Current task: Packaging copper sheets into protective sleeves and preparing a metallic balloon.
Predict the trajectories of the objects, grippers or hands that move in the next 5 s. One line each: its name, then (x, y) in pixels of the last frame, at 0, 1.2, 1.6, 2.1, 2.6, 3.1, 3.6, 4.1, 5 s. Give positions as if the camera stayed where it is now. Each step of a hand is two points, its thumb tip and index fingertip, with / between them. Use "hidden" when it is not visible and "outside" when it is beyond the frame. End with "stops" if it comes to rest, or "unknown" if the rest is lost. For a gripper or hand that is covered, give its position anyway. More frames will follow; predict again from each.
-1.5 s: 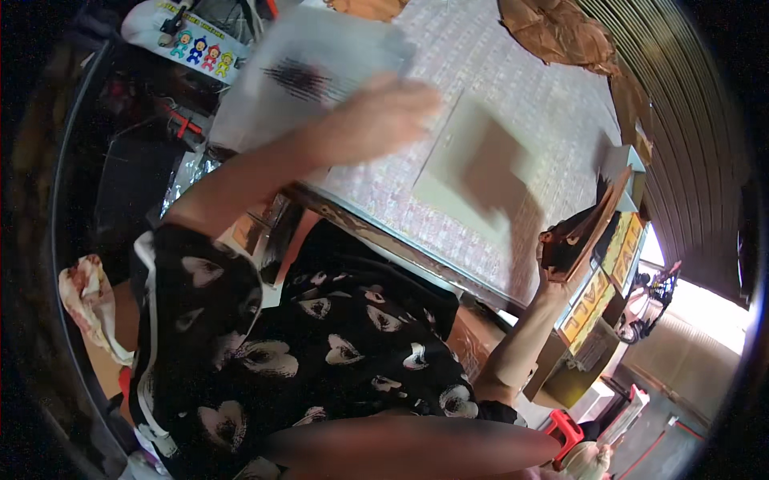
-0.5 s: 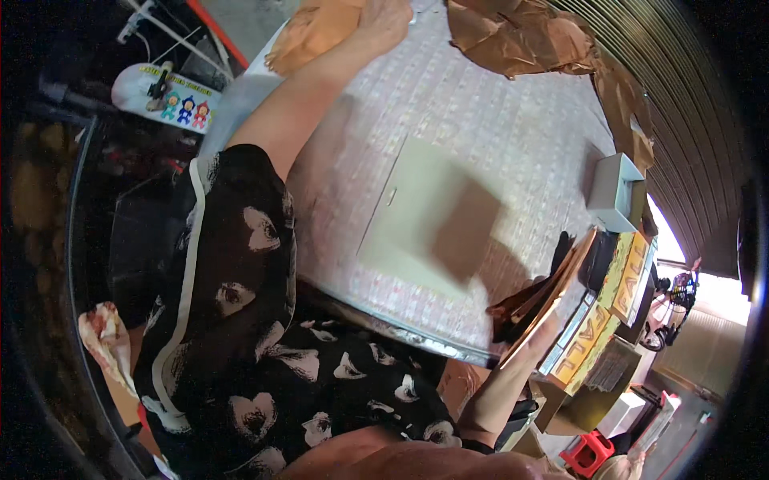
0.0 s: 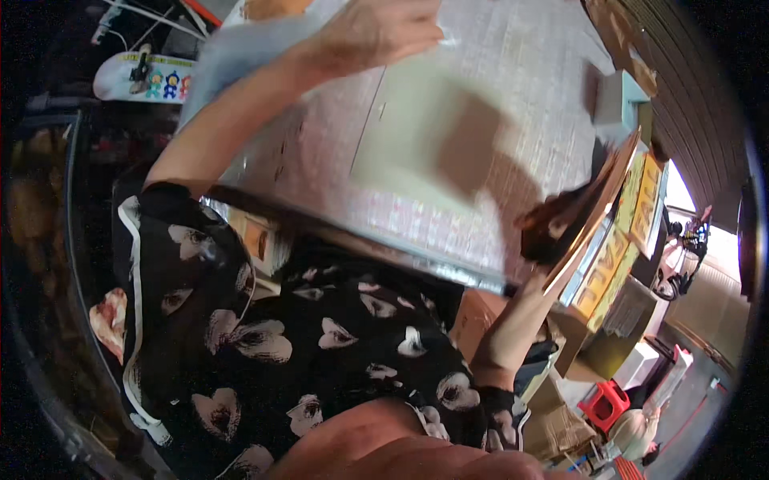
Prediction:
folded copper foil balloon: (579, 214) (450, 137) (454, 151) (439, 148) (428, 151) (433, 141) (440, 155) stops
left hand: (416, 59)/(424, 37) (398, 109)/(415, 78) (445, 158)/(462, 111) (436, 166)/(456, 119) (404, 150)/(424, 90) (452, 178)/(489, 136) (446, 173)/(475, 124) (443, 178)/(470, 136) (433, 189)/(471, 138)
right hand: (546, 228)/(549, 207) (503, 151)/(495, 148) (489, 145)/(484, 147) (460, 166)/(467, 120) (455, 168)/(462, 122) (454, 169)/(468, 126) (449, 176)/(467, 132) (640, 121)/(642, 119) (540, 78)/(531, 72)

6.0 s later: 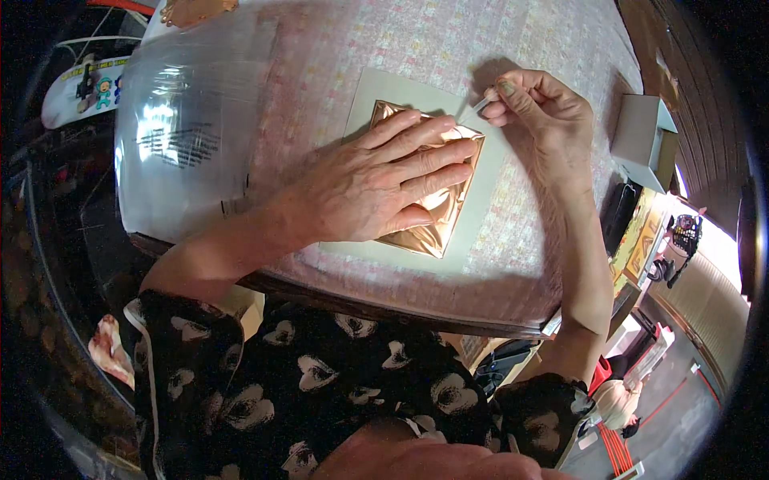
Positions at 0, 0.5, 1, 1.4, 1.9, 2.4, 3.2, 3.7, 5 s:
thin white straw: (479, 106) (475, 106) (478, 147) (479, 182) (478, 226) (443, 255) (435, 250) (435, 252) (429, 248)
left hand: (423, 222)/(470, 170) (428, 221)/(464, 174) (428, 212)/(469, 167) (426, 200)/(469, 161) (437, 196)/(480, 149) (440, 211)/(479, 147) unknown
right hand: (506, 84)/(496, 80) (497, 78)/(489, 78) (538, 94)/(528, 84) (494, 178)/(481, 133) (516, 248)/(518, 229) (459, 285)/(463, 278) (448, 279)/(450, 269) (449, 285)/(451, 277) (439, 281)/(442, 272)

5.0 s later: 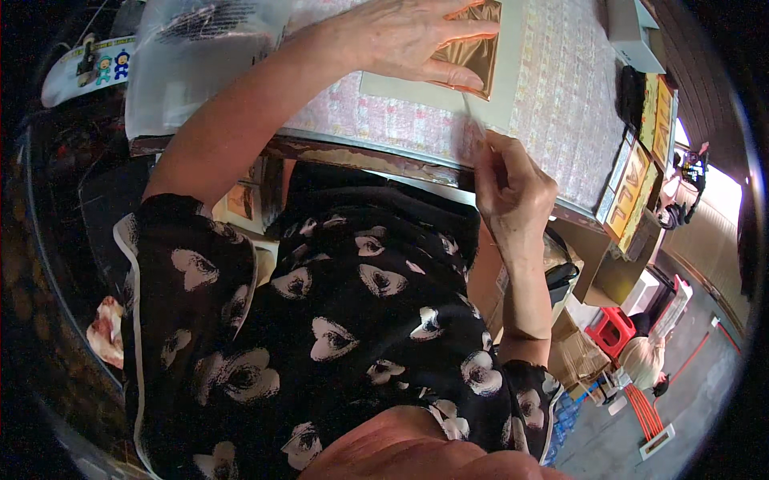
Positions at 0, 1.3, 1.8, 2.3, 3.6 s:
left hand: (476, 87)/(496, 17) (474, 88)/(482, 1) (471, 93)/(485, 1) (469, 99)/outside unknown
right hand: (485, 150)/(488, 135) (484, 86)/(490, 42) (478, 107)/(488, 41) (484, 93)/(502, 11) (513, 32)/(512, 46)

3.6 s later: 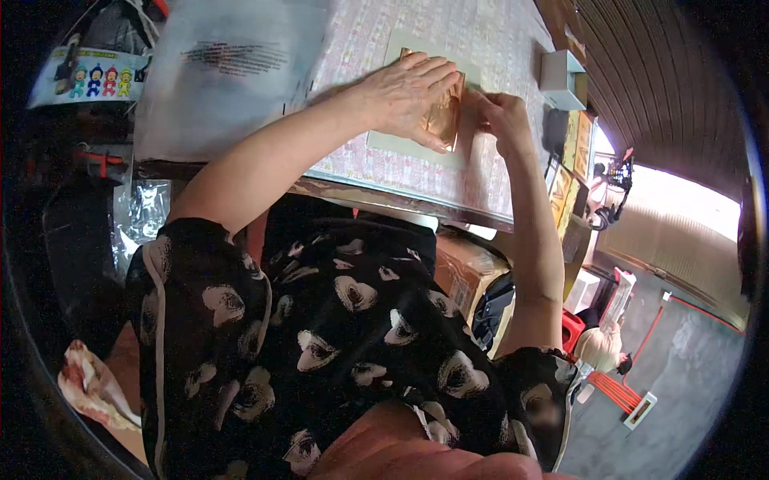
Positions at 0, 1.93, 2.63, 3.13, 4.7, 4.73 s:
folded copper foil balloon: hidden (534, 120) (508, 122) (531, 120) (546, 144) (546, 145)
pale backing card with hang slot: (425, 101) (521, 138) (496, 126) (519, 138) (543, 150) (543, 151)
right hand: (467, 93)/(464, 102) (528, 132)/(514, 109) (513, 145)/(507, 129) (519, 146)/(519, 132) (539, 159)/(527, 148) (539, 159)/(526, 148)

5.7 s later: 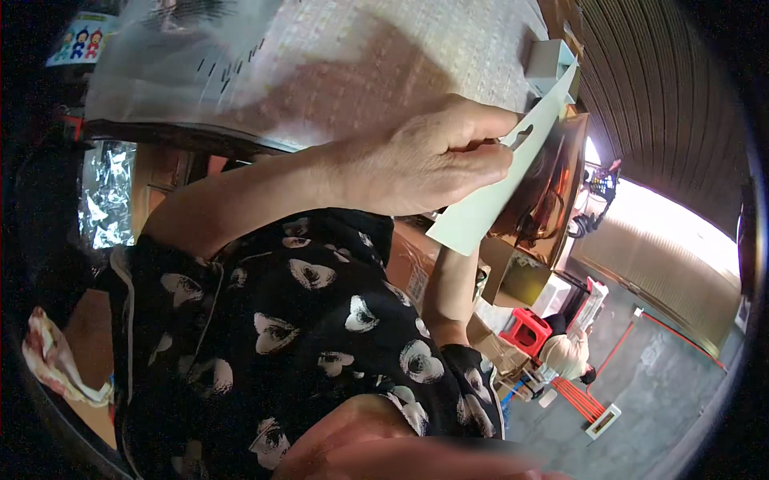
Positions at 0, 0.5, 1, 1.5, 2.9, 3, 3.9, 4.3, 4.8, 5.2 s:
folded copper foil balloon: (548, 190) (457, 154) (429, 232) (420, 211) (469, 153) (466, 153) (482, 151) (481, 146) (460, 126) (452, 123)
pale backing card with hang slot: (505, 174) (458, 149) (428, 227) (420, 211) (461, 155) (458, 154) (476, 150) (474, 147) (455, 127) (447, 125)
thin white straw: hidden hidden (498, 145) (489, 174) hidden hidden hidden hidden hidden hidden
clear plastic sleeve with printed warning: hidden hidden hidden hidden (164, 41) (168, 35) (394, 23) (417, 33) (406, 24) (405, 23)
left hand: (505, 167)/(518, 159) (438, 150)/(445, 150) (487, 124)/(484, 118) (488, 159)/(492, 152) (222, 25)/outside (222, 26)/outside (401, 43)/(385, 31) (399, 56)/(388, 36) stops
right hand: (491, 166)/(484, 141) (481, 173)/(482, 166) (450, 251)/(452, 243) (443, 233)/(443, 224) (485, 185)/(485, 177) (484, 183)/(484, 179) (498, 179)/(495, 172) (499, 173)/(496, 173) (485, 150)/(483, 148) (480, 146)/(477, 146)

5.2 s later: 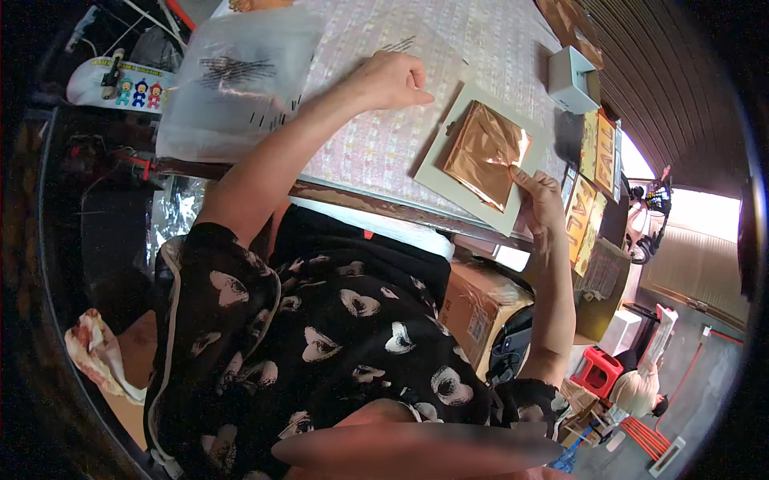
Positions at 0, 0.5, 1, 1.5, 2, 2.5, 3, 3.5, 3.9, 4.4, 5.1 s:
folded copper foil balloon: (487, 154) (485, 152) (486, 145) (482, 137) (467, 126) (468, 128) (459, 127) (450, 120) (435, 100) (465, 91) (438, 110)
pale backing card with hang slot: (482, 156) (480, 155) (485, 148) (482, 139) (465, 129) (463, 130) (453, 130) (448, 124) (433, 102) (462, 95) (432, 115)
clear plastic sleeve with printed warning: (401, 65) (411, 77) (420, 95) (407, 96) (392, 89) (397, 82) (397, 82) (397, 82) (397, 82) (397, 82) (356, 87)
left hand: (426, 99)/(413, 86) (427, 105)/(417, 101) (444, 120)/(432, 119) (438, 122)/(420, 121) (440, 123)/(426, 119) (460, 125)/(467, 85) (454, 113)/(460, 84) (433, 128)/(436, 78) (454, 129)/(457, 77) (350, 57)/(389, 51) (469, 143)/(463, 140)
right hand: (516, 172)/(514, 172) (515, 166)/(515, 171) (517, 159)/(519, 166) (512, 147)/(512, 153) (499, 136)/(498, 141) (487, 134)/(488, 140) (483, 131)/(490, 140) (476, 125)/(498, 145) (457, 110)/(461, 119) (502, 114)/(500, 120) (478, 138)/(470, 132)

